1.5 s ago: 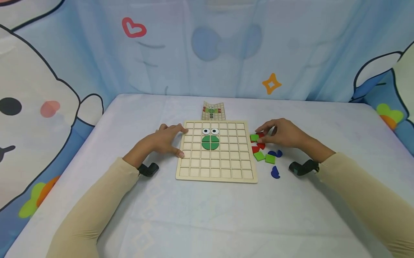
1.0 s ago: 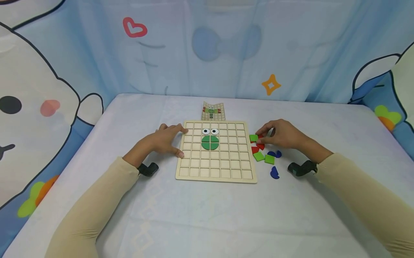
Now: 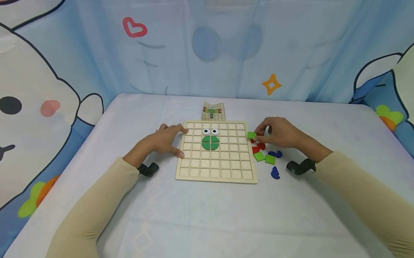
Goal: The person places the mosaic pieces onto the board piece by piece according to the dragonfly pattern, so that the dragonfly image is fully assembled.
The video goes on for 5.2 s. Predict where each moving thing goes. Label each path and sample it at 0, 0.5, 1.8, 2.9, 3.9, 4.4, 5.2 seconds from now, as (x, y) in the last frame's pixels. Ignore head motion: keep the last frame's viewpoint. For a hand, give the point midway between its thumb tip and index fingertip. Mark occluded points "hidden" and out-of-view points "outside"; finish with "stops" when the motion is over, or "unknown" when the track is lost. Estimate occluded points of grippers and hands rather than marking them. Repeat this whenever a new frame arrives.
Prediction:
light green square tile: (252, 135) (232, 140) (224, 139) stops
right hand: (266, 137) (247, 140) (238, 140) (238, 140) (261, 148) (271, 156) (272, 157)

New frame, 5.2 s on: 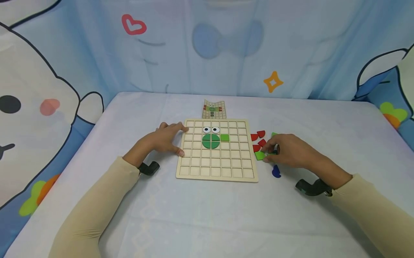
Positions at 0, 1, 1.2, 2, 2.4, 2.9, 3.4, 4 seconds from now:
light green square tile: (260, 155) (251, 148) (241, 147) (225, 145) stops
right hand: (273, 156) (266, 150) (255, 148) (239, 146) (239, 146) (239, 146) (239, 147) (247, 150)

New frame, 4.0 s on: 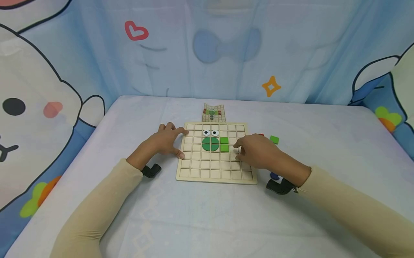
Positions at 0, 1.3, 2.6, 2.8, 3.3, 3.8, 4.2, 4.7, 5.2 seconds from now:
red quarter-circle tile: hidden (260, 136) (260, 135) (261, 135) (262, 134) (258, 132) (245, 134) (234, 138) (232, 139)
right hand: (246, 152) (270, 138) (270, 137) (270, 138) (271, 139) (267, 136) (254, 137) (242, 140) (242, 141)

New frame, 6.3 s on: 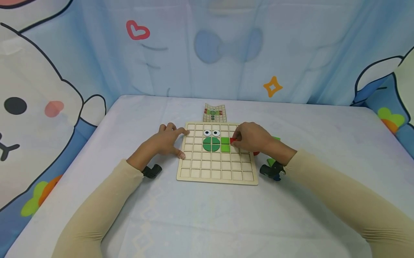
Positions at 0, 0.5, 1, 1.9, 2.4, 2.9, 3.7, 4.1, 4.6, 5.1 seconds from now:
red quarter-circle tile: (254, 140) (254, 140) (254, 140) (254, 140) (255, 139) (257, 139) (258, 138) (250, 141) (238, 147) (234, 146)
right hand: (245, 142) (245, 138) (269, 145) (266, 141) (266, 141) (267, 141) (267, 142) (258, 143) (246, 150) (243, 149)

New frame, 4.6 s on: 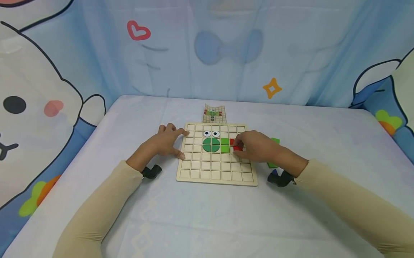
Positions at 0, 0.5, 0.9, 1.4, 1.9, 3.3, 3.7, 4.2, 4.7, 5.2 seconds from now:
light green square tile: (276, 141) (276, 141) (276, 141) (276, 141) (276, 141) (275, 140) (275, 140) (275, 141) (260, 138) (222, 141)
right hand: (245, 151) (242, 149) (244, 150) (245, 151) (245, 151) (286, 141) (287, 142) (288, 144) (272, 142) (235, 143)

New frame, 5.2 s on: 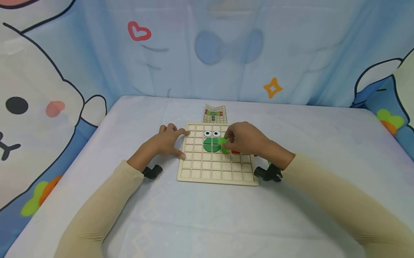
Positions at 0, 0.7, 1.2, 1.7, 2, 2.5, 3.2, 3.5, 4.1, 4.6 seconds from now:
light green square tile: (223, 141) (200, 140) stops
right hand: (236, 143) (213, 140) (212, 141) (211, 142) (211, 142) (240, 155) (279, 160) (283, 162) stops

